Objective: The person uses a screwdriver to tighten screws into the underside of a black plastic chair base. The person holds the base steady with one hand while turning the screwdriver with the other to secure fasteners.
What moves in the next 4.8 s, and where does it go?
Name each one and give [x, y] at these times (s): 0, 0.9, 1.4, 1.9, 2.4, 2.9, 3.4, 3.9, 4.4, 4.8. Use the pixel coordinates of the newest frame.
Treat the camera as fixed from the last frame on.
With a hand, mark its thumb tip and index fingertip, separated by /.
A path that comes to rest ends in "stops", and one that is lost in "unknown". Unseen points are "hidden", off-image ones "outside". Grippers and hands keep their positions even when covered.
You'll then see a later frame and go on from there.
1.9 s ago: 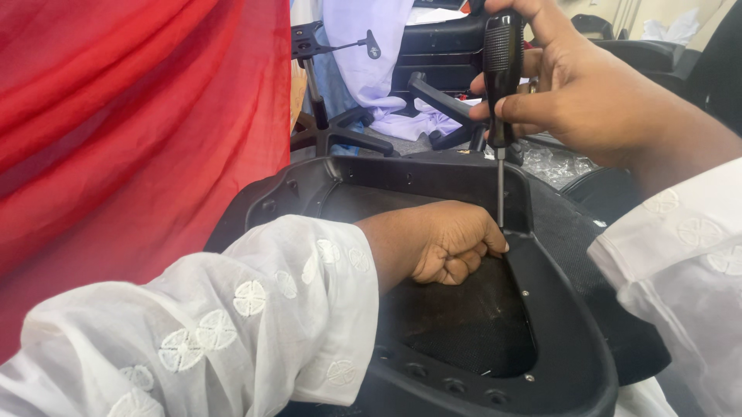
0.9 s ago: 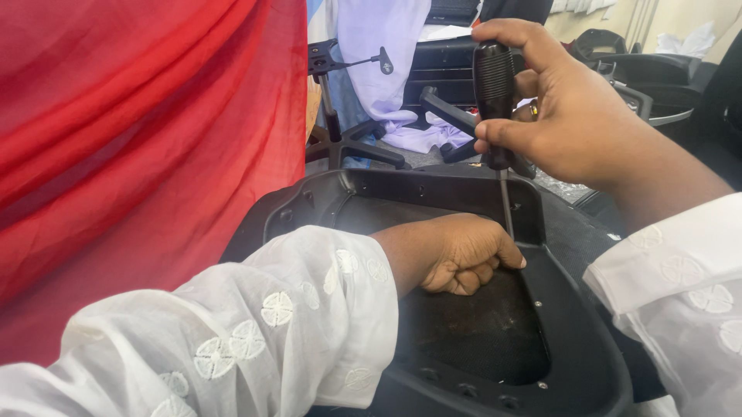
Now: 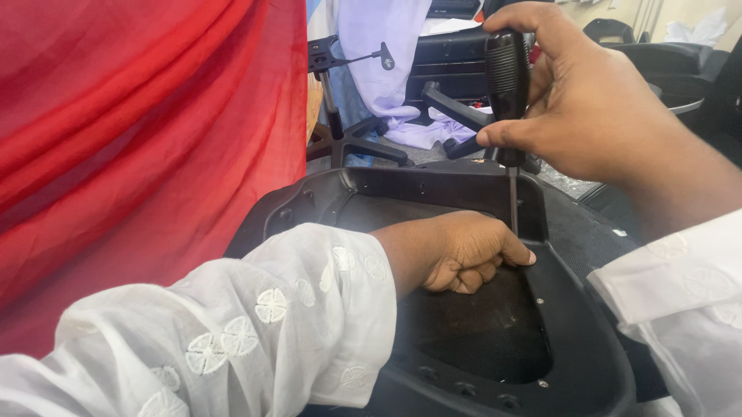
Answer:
black-handled screwdriver: [510, 130] [508, 133] [529, 125] [522, 129] [510, 134] [516, 135] [531, 134] [529, 135] [522, 140] [517, 137]
left hand: [533, 256]/[512, 255] [550, 255]/[521, 271] [547, 258]/[518, 268] [547, 257]/[521, 271] [543, 261]/[516, 266] [548, 259]/[517, 268] [545, 266]/[520, 277] stops
right hand: [496, 139]/[497, 32] [485, 124]/[502, 24] [508, 131]/[537, 26] [503, 133]/[513, 19] [495, 142]/[506, 28] [504, 123]/[526, 29] [520, 123]/[529, 46] [516, 120]/[523, 37] [504, 131]/[500, 45] [497, 132]/[490, 37]

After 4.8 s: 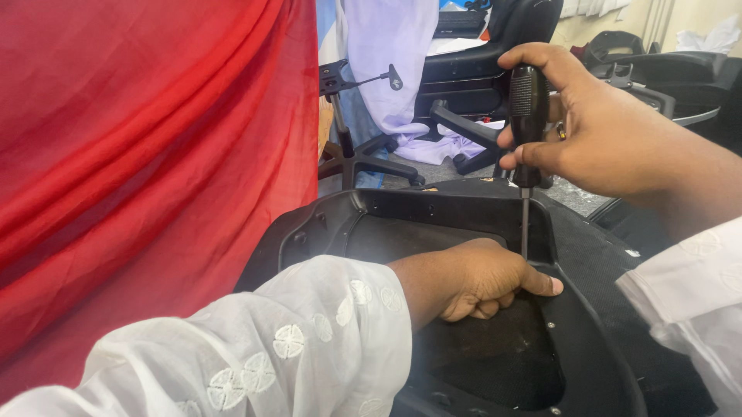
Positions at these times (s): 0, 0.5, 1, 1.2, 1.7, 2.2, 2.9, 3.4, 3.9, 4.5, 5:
left hand: [560, 285]/[531, 294] [558, 288]/[531, 292] [559, 287]/[528, 289] [550, 263]/[510, 264] [544, 261]/[511, 264] [546, 260]/[513, 269] [551, 265]/[521, 269] [544, 270]/[517, 273] [547, 272]/[519, 276] [545, 269]/[522, 272] [548, 260]/[516, 268]
right hand: [506, 155]/[497, 63] [509, 164]/[515, 66] [524, 154]/[513, 62] [518, 154]/[512, 62] [509, 158]/[499, 64] [506, 57]/[521, 86] [508, 69]/[511, 90] [515, 72]/[520, 93] [501, 87]/[506, 97] [508, 61]/[519, 91] [507, 64]/[509, 92]

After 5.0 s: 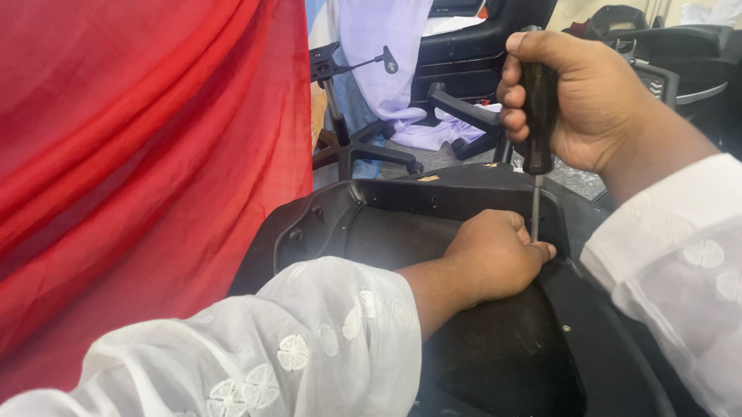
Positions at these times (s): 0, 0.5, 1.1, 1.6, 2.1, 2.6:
left hand: [554, 252]/[521, 261] [558, 256]/[528, 265] [558, 265]/[527, 272] [559, 260]/[528, 262] [561, 266]/[527, 271] [564, 257]/[537, 256]
right hand: [516, 44]/[518, 75] [504, 55]/[511, 79] [527, 45]/[534, 81] [494, 48]/[497, 76] [516, 46]/[521, 92] [533, 16]/[518, 81]

